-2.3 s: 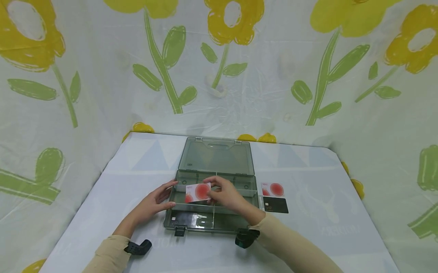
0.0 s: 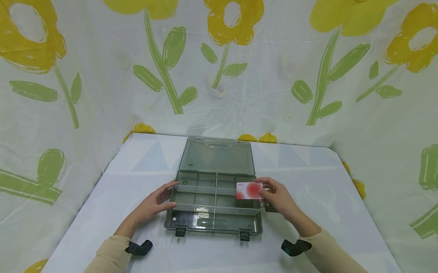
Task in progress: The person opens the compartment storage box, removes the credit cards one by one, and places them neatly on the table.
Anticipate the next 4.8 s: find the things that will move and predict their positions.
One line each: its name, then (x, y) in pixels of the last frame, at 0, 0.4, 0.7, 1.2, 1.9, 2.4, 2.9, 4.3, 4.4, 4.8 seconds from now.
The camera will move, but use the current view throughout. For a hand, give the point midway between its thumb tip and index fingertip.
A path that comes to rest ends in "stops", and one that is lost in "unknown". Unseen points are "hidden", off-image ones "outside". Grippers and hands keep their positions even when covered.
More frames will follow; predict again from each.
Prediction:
red and white card: (250, 190) (259, 190) (268, 190) (281, 189) (296, 189) stops
right hand: (256, 187) (266, 187) (276, 186) (289, 184) (303, 185) (303, 186) stops

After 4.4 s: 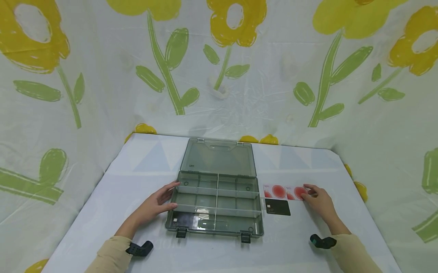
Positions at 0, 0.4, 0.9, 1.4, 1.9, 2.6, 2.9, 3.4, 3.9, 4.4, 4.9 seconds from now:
right hand: (303, 192) (305, 191) (302, 190) (294, 190) (282, 191) (265, 197) (260, 199) (247, 203) (232, 205) (218, 209) (204, 214)

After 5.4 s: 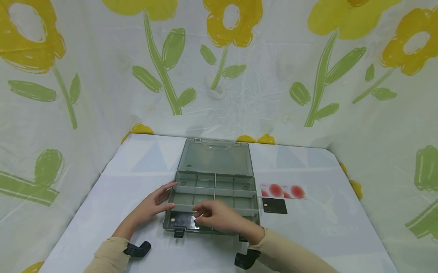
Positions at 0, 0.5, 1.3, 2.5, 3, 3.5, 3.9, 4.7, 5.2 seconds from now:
right hand: (191, 217) (186, 219) (185, 218) (189, 211) (183, 206) (180, 210) (180, 210) (180, 213) (184, 211)

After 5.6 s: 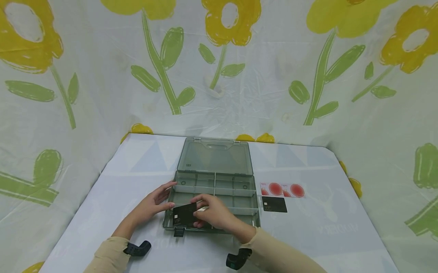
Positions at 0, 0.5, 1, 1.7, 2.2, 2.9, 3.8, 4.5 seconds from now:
black chip card: (185, 214) (189, 213) (196, 210) (209, 208) (220, 205) (236, 204) (267, 202) (288, 203)
right hand: (190, 210) (195, 209) (202, 206) (216, 203) (226, 200) (245, 199) (275, 198) (297, 200)

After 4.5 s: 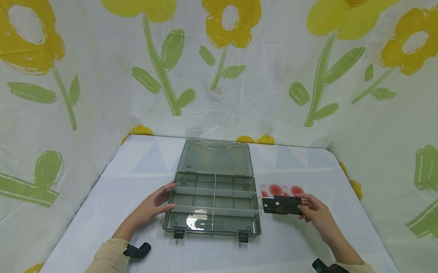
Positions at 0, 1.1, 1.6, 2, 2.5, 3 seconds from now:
black chip card: (288, 205) (302, 208) (300, 208) stops
right hand: (297, 202) (310, 205) (306, 205) stops

